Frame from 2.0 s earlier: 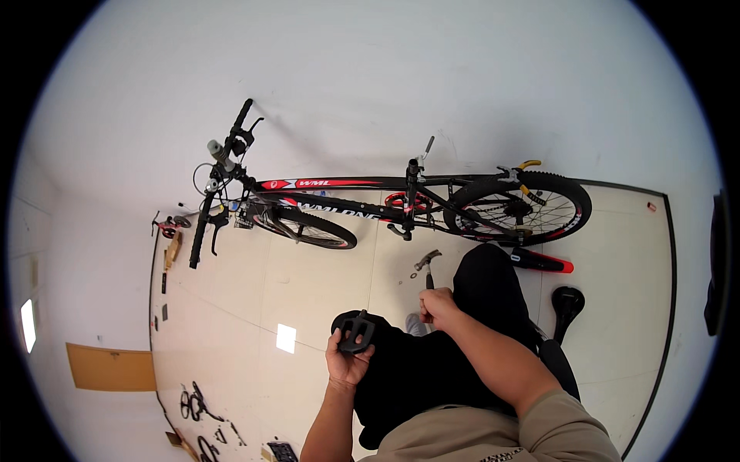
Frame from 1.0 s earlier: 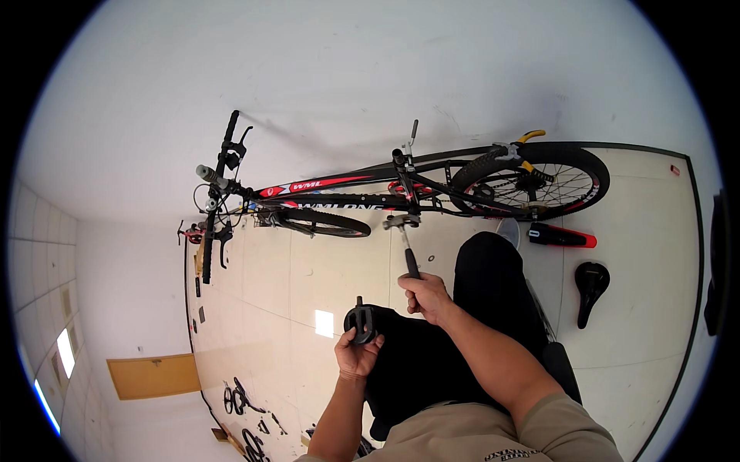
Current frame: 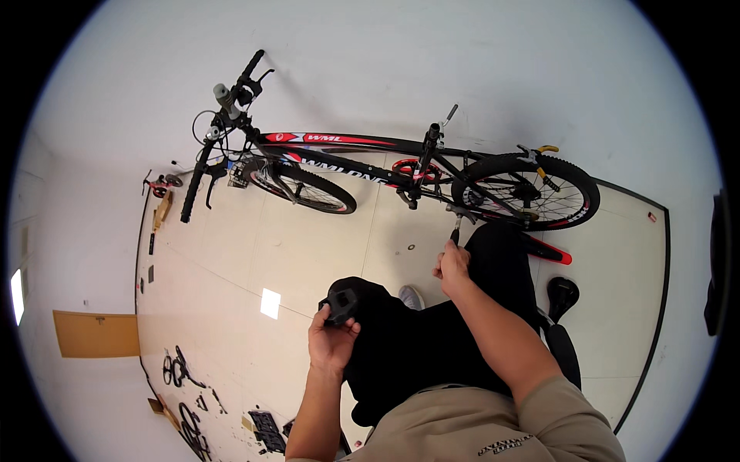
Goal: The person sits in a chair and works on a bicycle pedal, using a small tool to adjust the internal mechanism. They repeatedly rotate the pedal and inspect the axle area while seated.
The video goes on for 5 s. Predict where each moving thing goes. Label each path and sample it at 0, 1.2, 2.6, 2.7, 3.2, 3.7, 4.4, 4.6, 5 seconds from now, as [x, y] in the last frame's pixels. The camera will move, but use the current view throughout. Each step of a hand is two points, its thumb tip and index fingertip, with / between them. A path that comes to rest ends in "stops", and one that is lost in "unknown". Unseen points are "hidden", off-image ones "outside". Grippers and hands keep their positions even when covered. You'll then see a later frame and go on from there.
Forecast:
black bicycle pedal: [341, 306] [333, 300] [333, 300] [333, 299] [332, 300] [335, 298] [374, 293] [374, 295] [366, 279]
claw hammer with black grip: [456, 233] [451, 221] [412, 217] [407, 212] [397, 241] [401, 233] [440, 262] stops
left hand: [325, 306]/[335, 306] [320, 301]/[331, 297] [318, 302]/[330, 294] [318, 301]/[330, 294] [318, 302]/[329, 295] [323, 301]/[332, 295] [384, 302]/[373, 304] [383, 302]/[372, 304] [374, 290]/[359, 289]
right hand: [449, 239]/[442, 249] [442, 229]/[438, 236] [413, 239]/[420, 237] [408, 237]/[416, 233] [405, 259]/[410, 258] [404, 251]/[409, 255] [439, 275]/[439, 279] stops

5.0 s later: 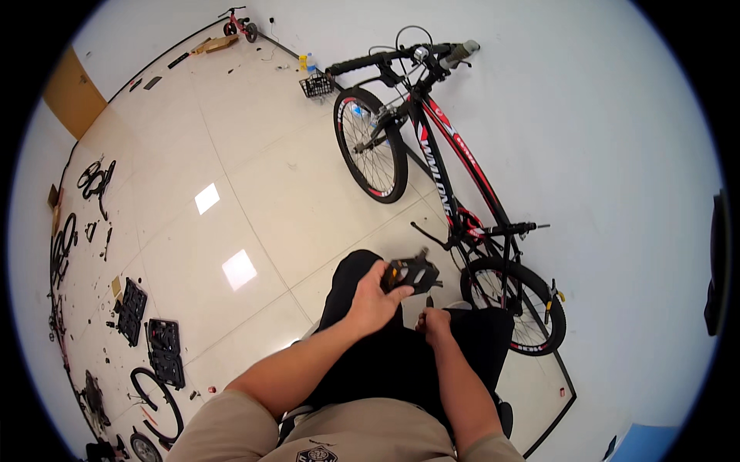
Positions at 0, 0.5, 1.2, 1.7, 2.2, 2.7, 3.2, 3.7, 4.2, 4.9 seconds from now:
black bicycle pedal: [412, 275] [405, 269] [400, 270] [393, 268] [399, 269] [400, 275] [402, 285] [404, 286] [412, 286] [415, 283]
left hand: [410, 288]/[397, 277] [405, 282]/[396, 274] [400, 277]/[396, 266] [390, 271]/[389, 259] [395, 280]/[394, 266] [397, 286]/[400, 266] [399, 296]/[401, 274] [401, 295]/[401, 276] [404, 294]/[411, 274] [404, 290]/[414, 273]

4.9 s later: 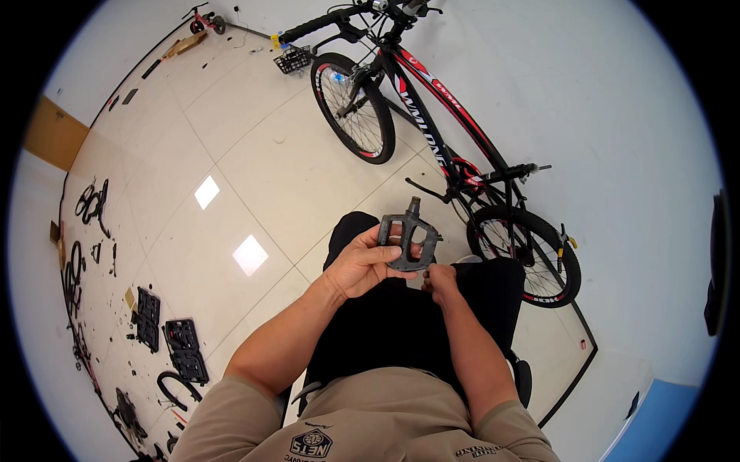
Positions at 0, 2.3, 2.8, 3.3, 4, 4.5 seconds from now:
black bicycle pedal: [408, 240] hidden [649, 436] [651, 429] [606, 425] [594, 443]
right hand: [428, 269]/[426, 271] [490, 304]/[481, 302] [486, 302]/[481, 309] [489, 305]/[481, 303] [468, 299]/[462, 306] [475, 304]/[471, 313]

